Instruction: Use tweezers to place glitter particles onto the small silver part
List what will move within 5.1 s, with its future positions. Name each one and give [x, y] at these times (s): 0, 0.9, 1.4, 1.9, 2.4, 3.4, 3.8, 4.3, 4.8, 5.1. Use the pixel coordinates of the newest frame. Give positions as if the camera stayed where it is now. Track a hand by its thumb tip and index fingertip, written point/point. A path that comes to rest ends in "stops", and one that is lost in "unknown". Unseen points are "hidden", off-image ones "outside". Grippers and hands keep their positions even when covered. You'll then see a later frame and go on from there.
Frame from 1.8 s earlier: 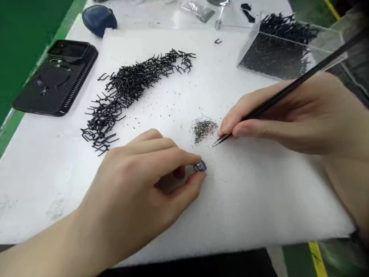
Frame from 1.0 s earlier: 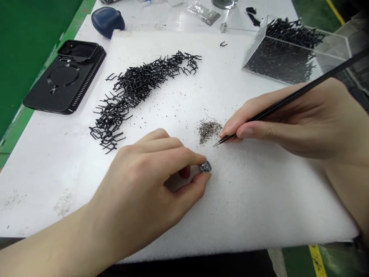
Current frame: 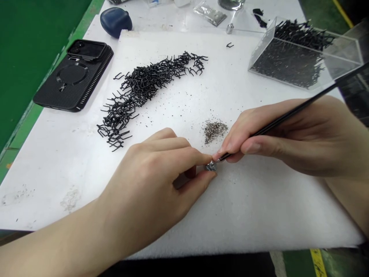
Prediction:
black tweezers: [297, 110] [309, 90] [304, 94] [295, 114] [292, 115] [342, 88] [268, 140] [263, 142] stops
left hand: [208, 168]/[213, 167] [209, 170]/[214, 169] [206, 170]/[211, 171] [206, 168]/[209, 167] [210, 172]/[210, 170] [208, 172]/[210, 170] [205, 170]/[211, 170] [206, 175]/[210, 172] stops
right hand: [231, 152]/[230, 154] [238, 129]/[237, 127] [239, 131]/[239, 129] [233, 154]/[229, 154] [235, 155]/[233, 155] [263, 116]/[262, 105] [282, 130]/[256, 128] [186, 91]/[175, 91] [149, 85]/[138, 84] [147, 83]/[141, 85]

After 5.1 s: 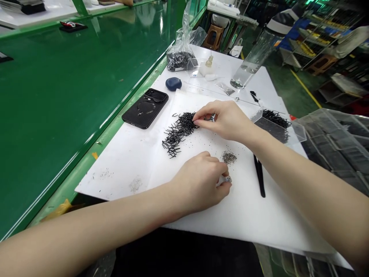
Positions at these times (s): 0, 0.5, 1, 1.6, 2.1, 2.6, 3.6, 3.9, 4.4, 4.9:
small silver part: [227, 179] [226, 177] [228, 177] [227, 176] [227, 176] [228, 177] [228, 177] [229, 176] [236, 159] [235, 154]
small black U-shaped piece: hidden hidden hidden hidden hidden hidden hidden hidden [262, 138] [249, 144]
left hand: [227, 183]/[227, 182] [226, 181]/[227, 179] [224, 180]/[227, 179] [225, 176]/[226, 176] [224, 179]/[226, 178] [225, 180]/[226, 179] [225, 180]/[228, 179] [227, 178]/[231, 177] [235, 168]/[247, 156] [235, 163]/[239, 149]
right hand: [197, 123]/[193, 123] [208, 114]/[207, 113] [208, 119]/[207, 117] [211, 113]/[207, 110] [207, 115]/[213, 115] [209, 111]/[208, 110] [217, 110]/[216, 108] [228, 113]/[231, 106] [257, 143]/[267, 140] [248, 149]/[254, 143]

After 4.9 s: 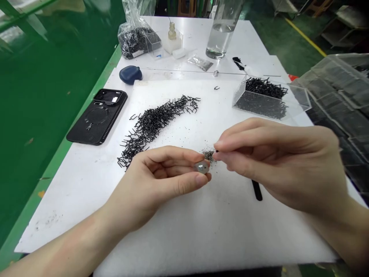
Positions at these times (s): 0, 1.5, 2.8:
left hand: [204, 179]/[204, 161] [207, 167]/[209, 153] [211, 174]/[213, 157]
right hand: [219, 156]/[219, 152] [213, 165]/[232, 129] [217, 163]/[236, 133]

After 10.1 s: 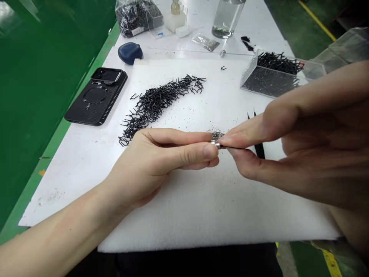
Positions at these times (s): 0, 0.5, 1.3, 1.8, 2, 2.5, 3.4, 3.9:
small silver part: [216, 145] [213, 142] [214, 141] [214, 144] [214, 146] [214, 144] [214, 162] [214, 170]
small black U-shaped piece: [229, 147] [228, 146] [229, 142] [229, 147] [229, 149] [238, 140] [256, 123] [246, 124]
left hand: [218, 150]/[216, 139] [218, 146]/[217, 142] [216, 145]/[215, 138] [218, 150]/[214, 141] [219, 149]/[215, 142] [216, 147]/[213, 142] [216, 145]/[225, 135] [219, 176]/[233, 165]
right hand: [235, 153]/[251, 140] [228, 152]/[256, 143] [229, 155]/[264, 127] [228, 157]/[263, 138] [227, 157]/[260, 147] unknown

